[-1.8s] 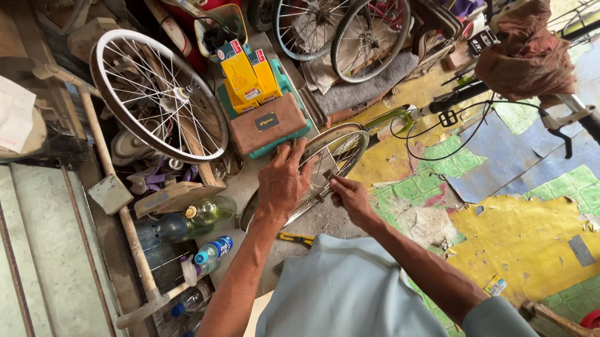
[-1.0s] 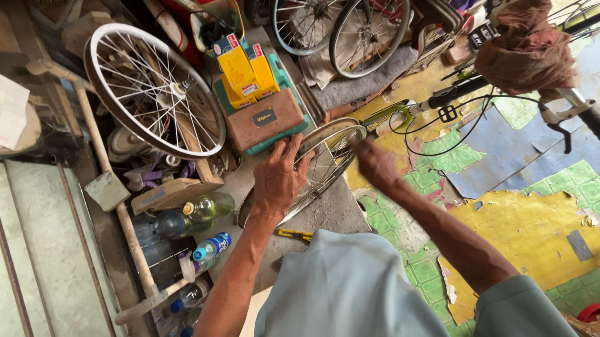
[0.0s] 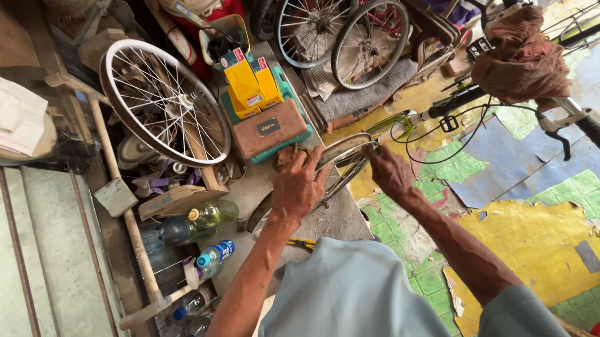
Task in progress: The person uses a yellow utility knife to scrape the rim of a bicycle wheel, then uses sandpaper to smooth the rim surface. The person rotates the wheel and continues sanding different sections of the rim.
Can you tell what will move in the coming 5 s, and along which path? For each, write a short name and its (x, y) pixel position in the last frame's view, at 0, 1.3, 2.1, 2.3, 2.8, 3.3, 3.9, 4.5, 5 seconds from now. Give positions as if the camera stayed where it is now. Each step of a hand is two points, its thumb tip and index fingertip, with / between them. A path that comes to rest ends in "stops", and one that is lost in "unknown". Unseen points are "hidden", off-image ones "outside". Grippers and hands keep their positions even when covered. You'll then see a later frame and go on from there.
small piece of brown sandpaper: (367, 148) (344, 169) (359, 145) (340, 170) (350, 155) (335, 174) (334, 174) (339, 164) (352, 150)
left hand: (330, 168)/(320, 146) (317, 162)/(307, 140) (311, 160)/(300, 138) (323, 164)/(312, 141) (319, 161)/(308, 139) (315, 158)/(304, 136) (308, 154)/(295, 134) (317, 155)/(304, 133) (323, 157)/(310, 135)
right hand: (367, 163)/(356, 156) (351, 167)/(335, 161) (360, 157)/(350, 151) (357, 172)/(343, 166) (356, 169)/(344, 157) (343, 188)/(333, 174) (345, 181)/(330, 173) (345, 170)/(333, 165) (359, 160)/(343, 155)

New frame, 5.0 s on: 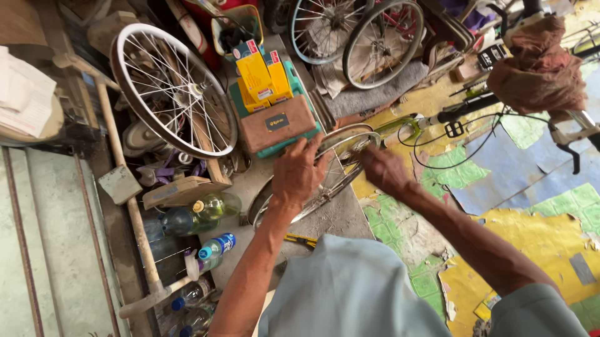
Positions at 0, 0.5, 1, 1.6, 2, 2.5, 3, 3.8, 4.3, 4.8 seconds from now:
small piece of brown sandpaper: (359, 150) (358, 148) (345, 162) (352, 167) (359, 152) (351, 170) (357, 158) (348, 158) (345, 159) (357, 161)
right hand: (366, 161)/(350, 155) (370, 156)/(353, 148) (356, 172)/(342, 165) (354, 175)/(341, 168) (367, 158)/(351, 152) (353, 176)/(339, 168) (358, 170)/(342, 162) (360, 166)/(346, 160) (358, 166)/(346, 161) (360, 170)/(353, 161)

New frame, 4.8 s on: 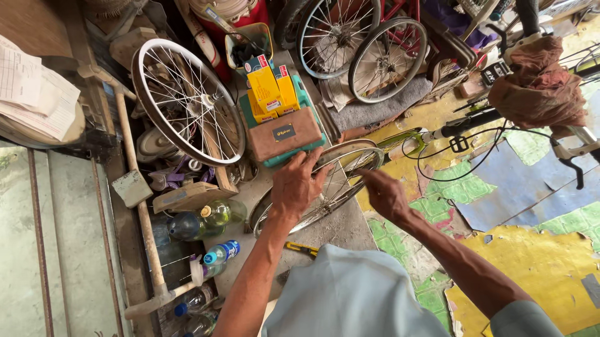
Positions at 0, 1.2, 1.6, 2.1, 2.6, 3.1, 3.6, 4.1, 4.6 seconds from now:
small piece of brown sandpaper: (361, 171) (362, 153) (363, 155) (350, 156) (357, 160) (333, 185) (334, 192) (341, 179) (342, 179)
left hand: (330, 170)/(319, 148) (331, 169)/(319, 147) (328, 169)/(316, 148) (329, 165)/(318, 145) (319, 161)/(306, 143) (313, 160)/(300, 142) (319, 163)/(306, 144) (324, 161)/(311, 142) (325, 165)/(313, 143)
right hand: (364, 180)/(357, 171) (362, 159)/(354, 156) (363, 159)/(355, 160) (357, 163)/(351, 162) (363, 173)/(356, 161) (344, 189)/(329, 184) (345, 201)/(332, 192) (349, 188)/(342, 174) (355, 186)/(343, 177)

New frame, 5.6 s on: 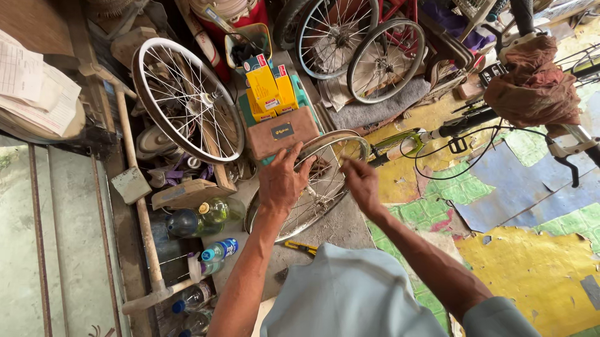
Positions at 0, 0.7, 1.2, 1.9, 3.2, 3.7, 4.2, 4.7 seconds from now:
small piece of brown sandpaper: (344, 162) (348, 158) (343, 180) (338, 188) (340, 154) (334, 179) (334, 177) (360, 153)
left hand: (313, 160)/(300, 143) (319, 156)/(307, 138) (321, 155)/(308, 138) (334, 163)/(323, 142) (314, 163)/(302, 145) (321, 164)/(308, 144) (319, 163)/(305, 144) (323, 167)/(310, 147)
right hand: (345, 166)/(341, 159) (357, 164)/(343, 152) (348, 185)/(331, 177) (351, 192)/(337, 187) (346, 157)/(338, 159) (341, 177)/(333, 183) (343, 174)/(332, 180) (360, 155)/(345, 159)

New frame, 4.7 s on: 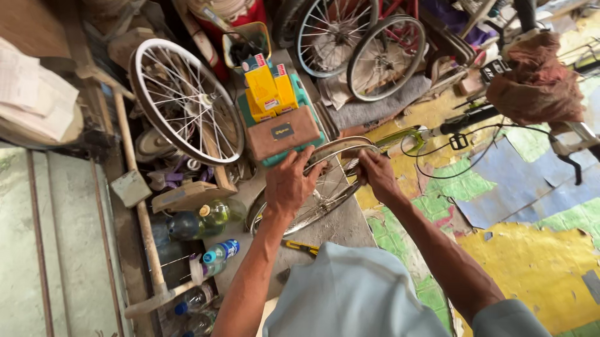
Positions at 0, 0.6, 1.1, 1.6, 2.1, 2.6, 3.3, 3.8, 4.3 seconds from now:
small piece of brown sandpaper: (361, 153) (336, 178) (336, 179) (363, 163) (354, 166) (360, 161) (333, 183) (326, 185) (334, 182)
left hand: (323, 168)/(311, 148) (322, 165)/(308, 144) (321, 165)/(308, 145) (318, 161)/(305, 143) (313, 164)/(299, 146) (321, 167)/(307, 147) (316, 162)/(301, 144) (312, 161)/(297, 143) (312, 166)/(297, 148)
right hand: (361, 155)/(346, 158) (346, 173)/(333, 179) (346, 178)/(332, 182) (374, 166)/(362, 162) (357, 161)/(345, 163) (366, 158)/(358, 164) (348, 180)/(336, 184) (338, 187)/(326, 187) (346, 181)/(332, 184)

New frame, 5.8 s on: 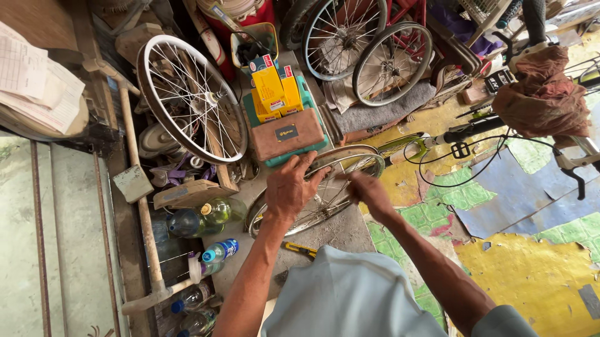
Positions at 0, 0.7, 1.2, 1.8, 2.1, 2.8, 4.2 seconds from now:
small piece of brown sandpaper: (342, 177) (336, 187) (336, 190) (358, 172) (334, 180) (343, 172) (335, 181)
right hand: (355, 173)/(339, 178) (350, 179)/(342, 188) (349, 185)/(338, 191) (369, 176)/(355, 178) (342, 182)/(331, 186) (345, 175)/(340, 192) (340, 186)/(330, 186)

